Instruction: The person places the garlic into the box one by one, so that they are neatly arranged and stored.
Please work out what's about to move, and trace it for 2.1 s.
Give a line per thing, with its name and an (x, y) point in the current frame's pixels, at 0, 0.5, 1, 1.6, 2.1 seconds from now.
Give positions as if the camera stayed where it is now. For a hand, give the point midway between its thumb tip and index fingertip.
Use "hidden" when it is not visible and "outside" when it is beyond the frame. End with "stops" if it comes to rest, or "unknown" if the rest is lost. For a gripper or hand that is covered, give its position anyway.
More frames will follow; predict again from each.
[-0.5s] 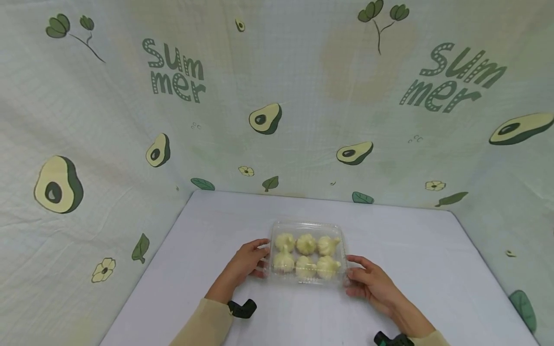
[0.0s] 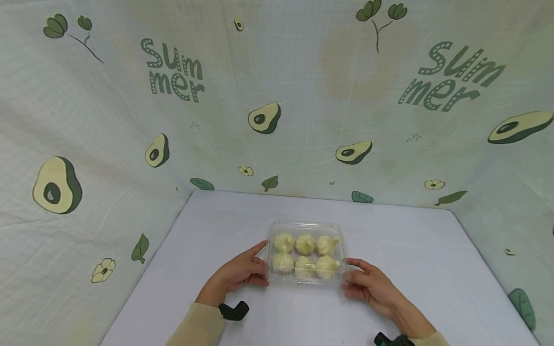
left hand: (269, 259) (269, 269) stops
right hand: (349, 272) (348, 278) (348, 280) (348, 283) (346, 289)

